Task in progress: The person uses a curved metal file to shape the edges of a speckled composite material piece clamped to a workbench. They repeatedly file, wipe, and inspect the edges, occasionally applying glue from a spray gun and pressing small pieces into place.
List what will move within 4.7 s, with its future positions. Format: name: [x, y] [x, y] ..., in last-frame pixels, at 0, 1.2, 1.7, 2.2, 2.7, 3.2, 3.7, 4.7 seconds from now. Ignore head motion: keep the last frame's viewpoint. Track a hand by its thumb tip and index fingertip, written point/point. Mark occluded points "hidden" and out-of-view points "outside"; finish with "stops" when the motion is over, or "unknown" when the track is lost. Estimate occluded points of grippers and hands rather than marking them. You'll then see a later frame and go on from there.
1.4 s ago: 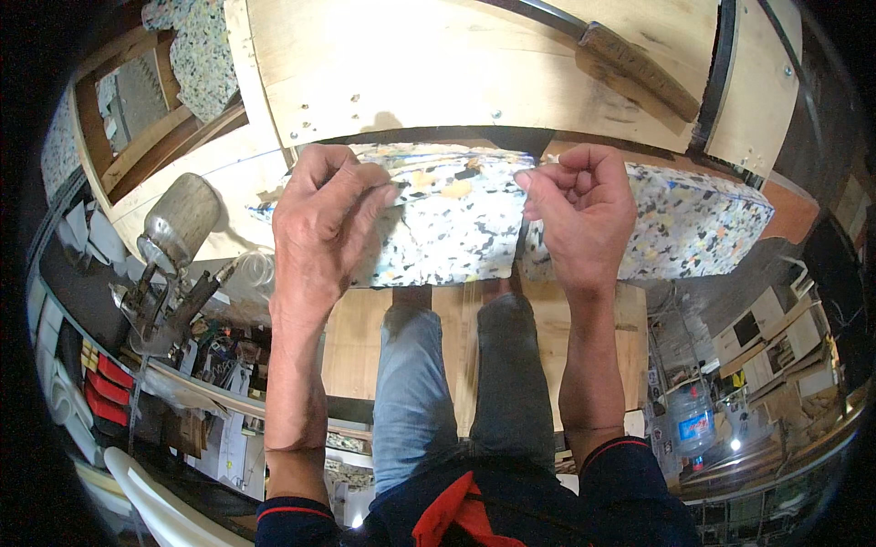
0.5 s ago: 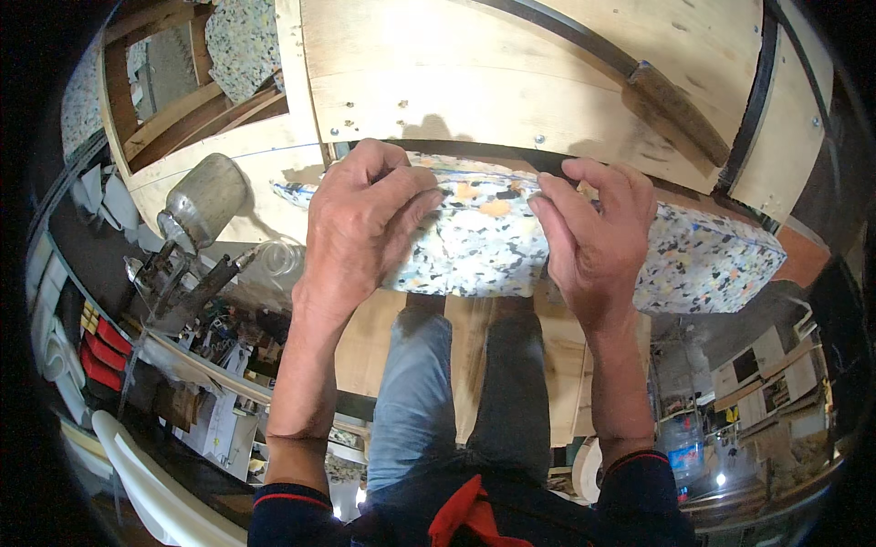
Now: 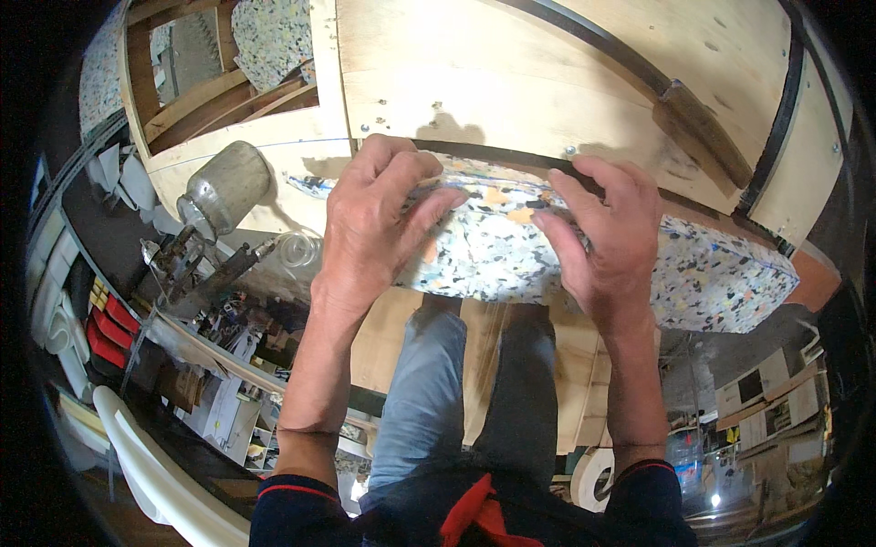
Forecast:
long speckled foam strip with blue line: [441, 179] [405, 196] [453, 189] [455, 199] [366, 247] [330, 262] [344, 262] [364, 265]
left hand: [455, 197]/[434, 170] [426, 219]/[405, 186] [455, 205]/[435, 205] [453, 207]/[439, 199] [385, 243]/[370, 228] [441, 235]/[458, 171] [459, 247]/[491, 179] [475, 246]/[499, 181]
right hand: [546, 219]/[557, 189] [486, 203]/[503, 152] [485, 190]/[499, 134] [483, 188]/[509, 112] [497, 173]/[541, 87] [509, 188]/[564, 101] [542, 206]/[581, 136] [572, 202]/[617, 167]

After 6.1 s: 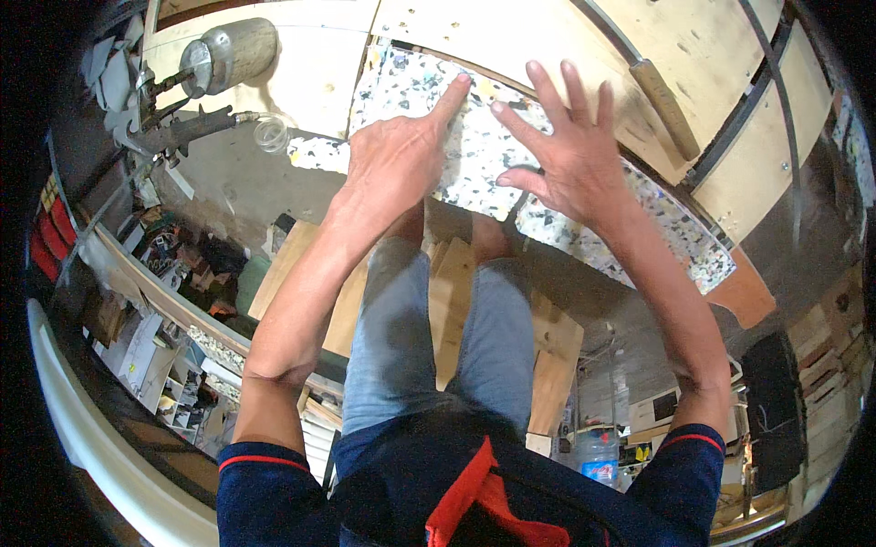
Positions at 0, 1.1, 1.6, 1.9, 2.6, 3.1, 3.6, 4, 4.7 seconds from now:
long knife with wooden handle: [613, 34] [600, 18] [609, 22] [597, 14] [551, 63] [502, 71] [501, 80] [502, 79] [472, 80]
long speckled foam strip with blue line: [320, 155] hidden hidden hidden hidden [557, 239] [531, 245] [530, 243] [524, 236]
left hand: [430, 140]/[456, 79] [597, 196]/[586, 201] [571, 173]/[526, 142] [568, 169]/[535, 122] [628, 211]/[608, 197] [558, 219]/[555, 219] [534, 220]/[523, 219] [535, 217]/[531, 222] [530, 208]/[528, 220]
right hand: [503, 180]/[499, 111] [667, 97]/[663, 69] [671, 90]/[662, 62] [670, 91]/[660, 62] [672, 127]/[650, 86] [633, 130]/[604, 80] [624, 136]/[594, 88] [625, 137]/[596, 89] [600, 121]/[566, 78]

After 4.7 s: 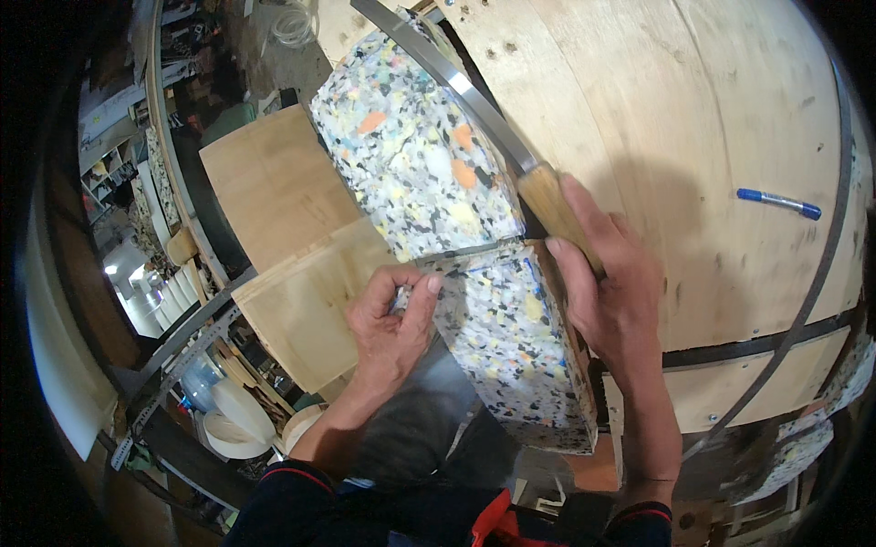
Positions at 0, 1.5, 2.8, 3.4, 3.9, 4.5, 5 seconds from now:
long knife with wooden handle: [482, 115] [494, 144] [521, 186] [512, 181] [511, 183] [524, 203] [530, 221]
long speckled foam strip with blue line: [404, 295] [385, 288] [367, 231] hidden hidden hidden hidden
left hand: [431, 276]/[422, 283] [420, 263]/[406, 270] [405, 205]/[384, 197] [423, 122]/[453, 100] [421, 114]/[438, 96] [414, 115]/[433, 95] [413, 116]/[430, 96]
right hand: [570, 257]/[575, 191] [582, 262]/[581, 199] [594, 296]/[598, 237] [597, 280]/[595, 219] [595, 284]/[592, 223] [602, 297]/[600, 240] [599, 314]/[601, 257]

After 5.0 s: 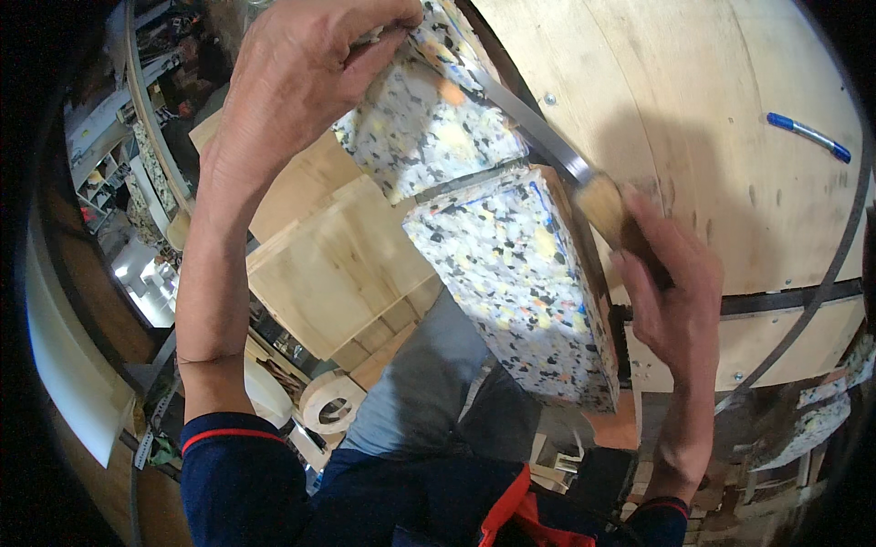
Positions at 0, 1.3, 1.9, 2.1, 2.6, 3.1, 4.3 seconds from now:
long knife with wooden handle: [534, 129] [532, 151] [564, 197] [598, 217] [716, 146] [710, 159] [710, 159]
long speckled foam strip with blue line: hidden hidden hidden [259, 100] [320, 317] [341, 333] [333, 90]
short speckled foam sliver with orange spots: hidden [441, 69] [432, 72] [351, 87] [337, 207] [365, 246] [380, 55]
left hand: [389, 35]/[407, 12] [384, 26]/[388, 7] [356, 32]/[365, 9] [281, 82]/[281, 63] [317, 259]/[316, 254] [346, 289]/[345, 283] [341, 84]/[346, 83]
right hand: [623, 252]/[623, 184] [630, 269]/[628, 204] [660, 316]/[664, 262] [686, 351]/[699, 309] [704, 272]/[733, 259] [436, 180]/[481, 73] [437, 25]/[460, 39]

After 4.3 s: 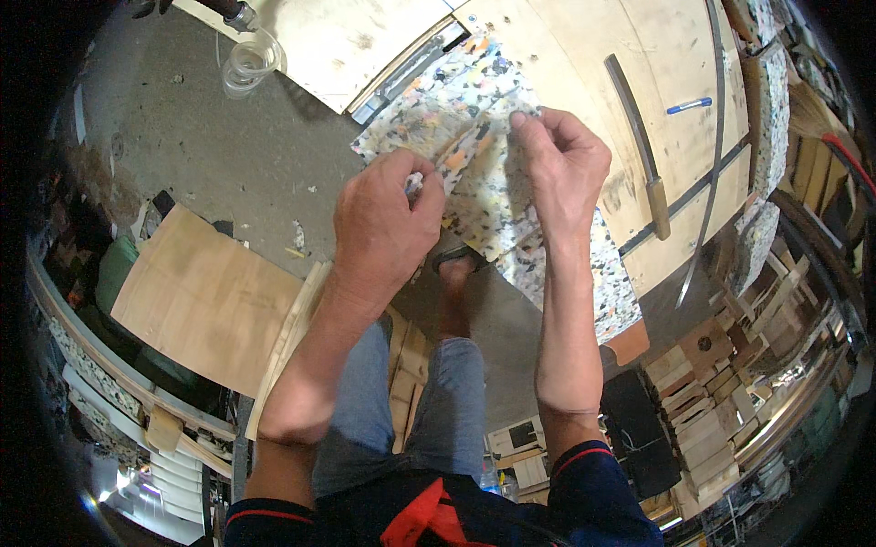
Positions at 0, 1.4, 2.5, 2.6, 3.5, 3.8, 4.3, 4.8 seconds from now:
long speckled foam strip with blue line: [413, 185] [420, 176] [370, 245] [365, 254] hidden hidden [425, 156] [424, 167]
short speckled foam sliver with orange spots: [468, 145] [467, 147] [430, 196] [423, 205] [461, 149] [473, 146] [468, 139] [461, 139]
left hand: [430, 176]/[422, 176] [426, 171]/[420, 170] [393, 233]/[386, 227] [386, 244]/[380, 238] [438, 166]/[429, 163] [440, 160]/[428, 162] [433, 156]/[415, 159] [427, 160]/[411, 158]
right hand: [522, 118]/[525, 125] [543, 99]/[555, 108] [556, 176]/[589, 122] [568, 182]/[608, 133] [520, 141]/[522, 133] [503, 194]/[507, 178] [482, 201]/[490, 159] [470, 166]/[481, 124]

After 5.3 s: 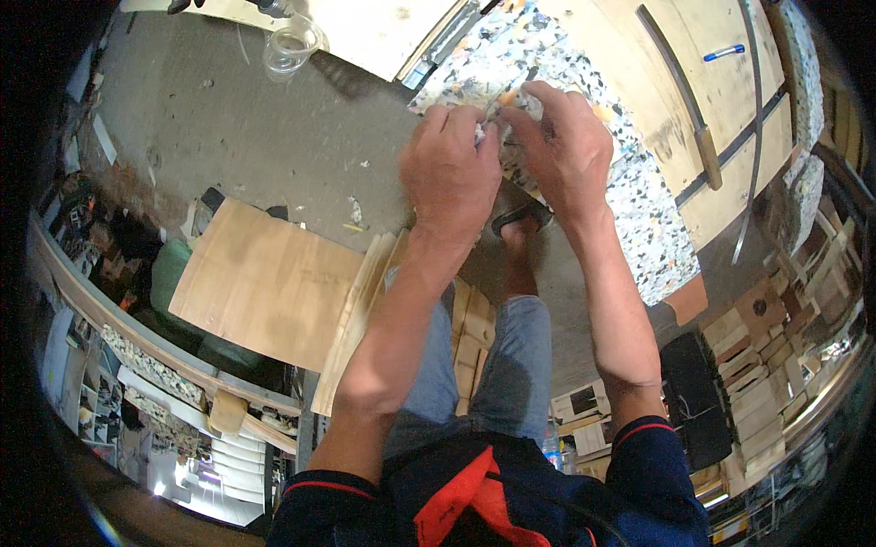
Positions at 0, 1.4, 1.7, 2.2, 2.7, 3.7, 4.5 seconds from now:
long speckled foam strip with blue line: [479, 133] [448, 142] [457, 128] hidden hidden hidden [505, 316]
left hand: [490, 129]/[478, 122] [464, 128]/[460, 115] [467, 125]/[461, 119] [464, 123]/[451, 118] [461, 145]/[475, 121] [445, 168]/[452, 129] [535, 254]/[525, 222]
right hand: [514, 112]/[526, 90] [528, 123]/[532, 111] [543, 140]/[551, 127] [486, 149]/[487, 107] [491, 139]/[502, 89] [600, 167]/[629, 126] [528, 265]/[533, 243]

